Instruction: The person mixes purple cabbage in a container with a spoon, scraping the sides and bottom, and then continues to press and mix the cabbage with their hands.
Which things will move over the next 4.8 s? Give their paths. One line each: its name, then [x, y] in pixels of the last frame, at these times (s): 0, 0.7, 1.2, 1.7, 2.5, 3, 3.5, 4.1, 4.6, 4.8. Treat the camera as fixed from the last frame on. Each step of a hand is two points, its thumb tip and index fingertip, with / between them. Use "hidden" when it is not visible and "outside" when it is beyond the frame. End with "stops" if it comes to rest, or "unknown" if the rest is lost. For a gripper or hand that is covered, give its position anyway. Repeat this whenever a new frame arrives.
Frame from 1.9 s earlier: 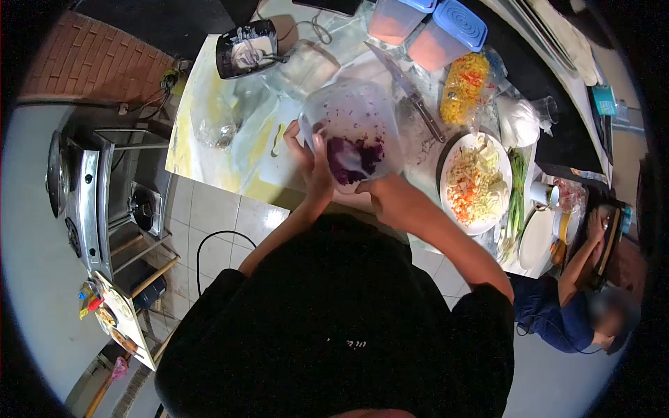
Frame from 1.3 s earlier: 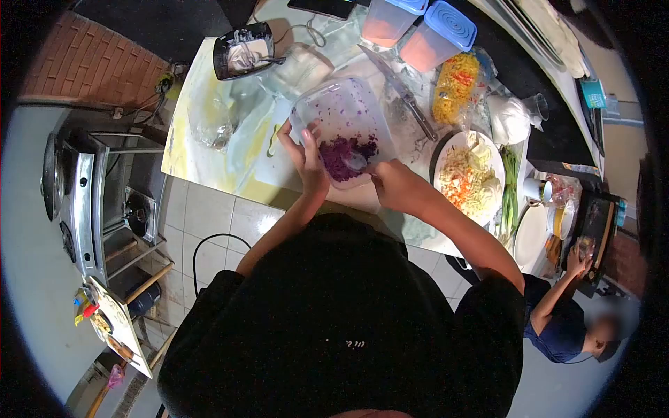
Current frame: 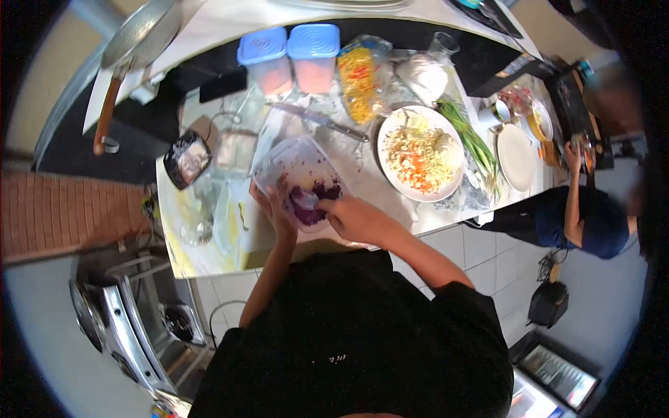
clear plastic container with purple cabbage: [299, 182] [312, 185] [315, 196] [342, 191] [333, 181] [329, 179] [331, 180] [323, 177] [325, 171] [320, 169]
metal spoon: [315, 204] [318, 218] [321, 228] [357, 236] [348, 216] [345, 209] [354, 204] [342, 210] [339, 209] [337, 198]
left hand: [267, 188]/[261, 176] [276, 170]/[300, 174] [279, 181]/[304, 183] [304, 185]/[328, 180] [301, 182]/[297, 161] [300, 181]/[291, 160] [305, 185]/[292, 160] [294, 180]/[284, 161] [293, 172]/[285, 160] [288, 171]/[281, 159]
right hand: [332, 217]/[320, 209] [322, 240]/[326, 224] [327, 250]/[331, 234] [367, 263]/[363, 240] [355, 229]/[351, 220] [350, 219]/[346, 210] [357, 207]/[355, 199] [349, 226]/[346, 223] [354, 228]/[344, 217] [348, 210]/[340, 202]

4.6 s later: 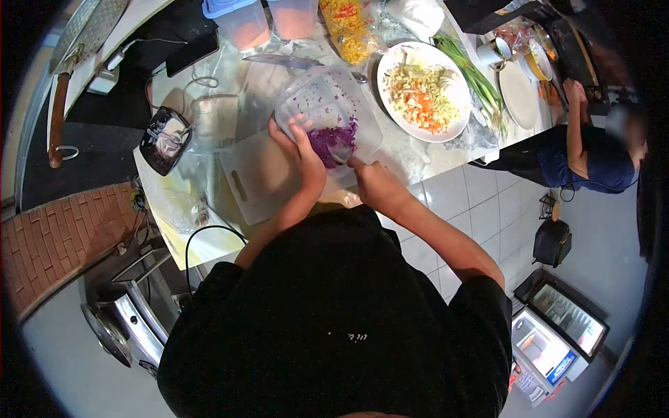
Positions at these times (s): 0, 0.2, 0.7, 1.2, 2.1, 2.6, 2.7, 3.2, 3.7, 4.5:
metal spoon: [348, 160] [345, 148] [333, 145] [338, 162] [351, 156] [352, 158] [353, 163] [351, 163] [353, 131] [345, 126]
left hand: [290, 125]/[277, 114] [284, 126]/[271, 114] [280, 125]/[283, 117] [284, 124]/[279, 113] [294, 135]/[281, 114] [291, 135]/[280, 117] [292, 134]/[282, 116] [304, 136]/[285, 113] [298, 134]/[284, 113] [273, 121]/[268, 115]
right hand: [368, 179]/[354, 168] [361, 159]/[349, 152] [349, 153]/[339, 152] [365, 179]/[346, 165] [367, 170]/[353, 163] [372, 168]/[355, 162] [375, 172]/[357, 166] [377, 166]/[352, 162] [381, 144]/[371, 128] [369, 136]/[366, 132]

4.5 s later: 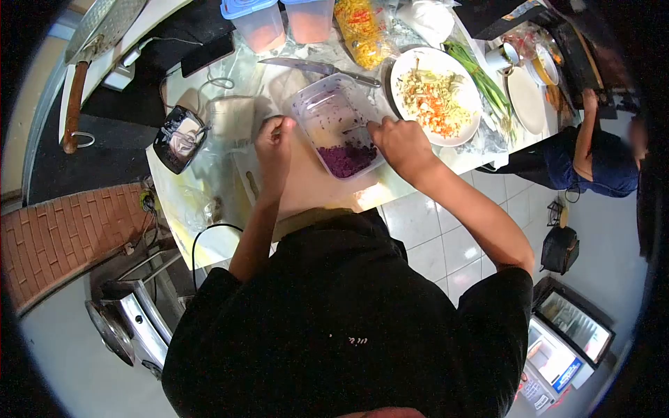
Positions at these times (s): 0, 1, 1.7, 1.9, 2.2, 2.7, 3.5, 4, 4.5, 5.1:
clear plastic container with purple cabbage: [338, 125] [338, 125] [352, 140] [353, 139] [347, 135] [346, 136] [345, 138] [346, 135] [339, 136] [333, 134]
metal spoon: [361, 127] [346, 143] [364, 126] [370, 111] [361, 121] [343, 114] [357, 125] [343, 148] [349, 159] [343, 172]
left hand: [290, 121]/[284, 116] [316, 139]/[300, 118] [328, 140]/[327, 126] [334, 135]/[314, 110] [323, 132]/[311, 115] [324, 129]/[316, 113] [321, 137]/[305, 113] [319, 137]/[302, 104] [303, 133]/[309, 120] [301, 134]/[305, 119]
right hand: [385, 138]/[381, 134] [370, 164]/[365, 155] [389, 152]/[386, 145] [395, 142]/[392, 131] [392, 152]/[374, 124] [367, 143]/[348, 115] [387, 156]/[370, 128] [366, 168]/[346, 148] [380, 184]/[356, 157] [378, 193]/[350, 170]

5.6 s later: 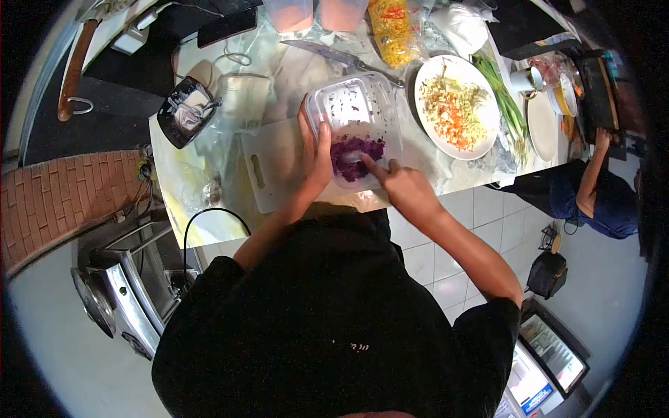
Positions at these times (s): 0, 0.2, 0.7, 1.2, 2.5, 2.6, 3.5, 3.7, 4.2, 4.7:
metal spoon: [361, 157] [370, 152] [370, 162] [367, 166] [355, 165] [359, 167] [361, 151] [371, 138] [377, 147] [375, 159]
left hand: [323, 123]/[312, 102] [320, 125]/[309, 104] [316, 126]/[305, 108] [312, 124]/[305, 108] [317, 131]/[319, 113] [310, 133]/[322, 119] [316, 136]/[310, 116] [318, 135]/[320, 115] [324, 137]/[298, 112] [324, 137]/[295, 112]
right hand: [392, 181]/[370, 158] [406, 185]/[381, 153] [402, 188]/[377, 161] [394, 189]/[372, 163] [382, 181]/[356, 165] [386, 181]/[360, 165] [388, 170]/[369, 151] [396, 170]/[376, 145] [401, 179]/[386, 147] [387, 187]/[383, 159]

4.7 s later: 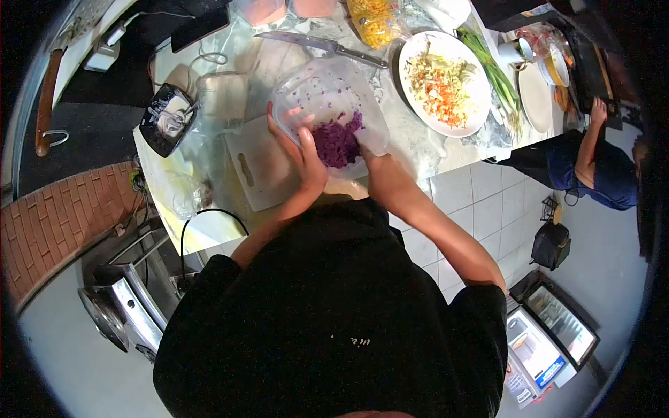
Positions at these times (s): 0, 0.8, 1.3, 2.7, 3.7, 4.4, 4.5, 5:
clear plastic container with purple cabbage: [329, 115] [327, 115] [326, 116] [338, 120] [342, 122] [341, 117] [340, 113] [335, 111]
metal spoon: [364, 144] [346, 143] [345, 128] [364, 141] [356, 142] [355, 148] [360, 142] [364, 117]
left hand: [306, 129]/[275, 106] [290, 126]/[283, 110] [288, 127]/[297, 110] [303, 125]/[290, 103] [305, 125]/[311, 109] [314, 120]/[293, 95] [309, 119]/[286, 97] [306, 112]/[281, 98]
right hand: [379, 172]/[372, 144] [380, 173]/[352, 141] [385, 159]/[359, 128] [391, 161]/[376, 139] [394, 168]/[367, 141] [385, 167]/[359, 146] [392, 166]/[365, 142] [400, 148]/[378, 119]

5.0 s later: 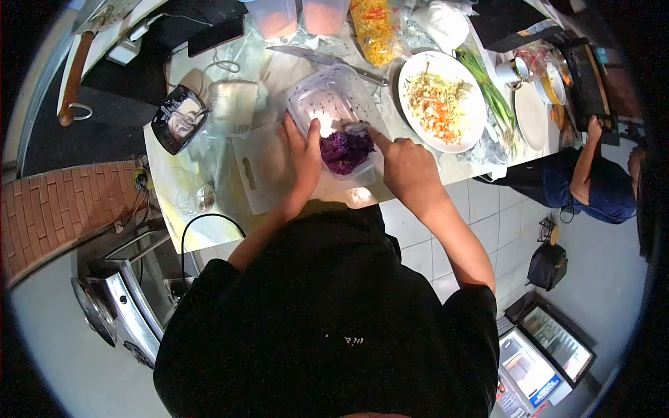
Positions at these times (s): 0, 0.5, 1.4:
metal spoon: [363, 127] [334, 115] [338, 138]
left hand: [310, 121]/[287, 108] [284, 135]/[282, 133] [285, 157]/[307, 150]
right hand: [395, 157]/[375, 130] [358, 131]/[343, 116] [379, 155]/[360, 148]

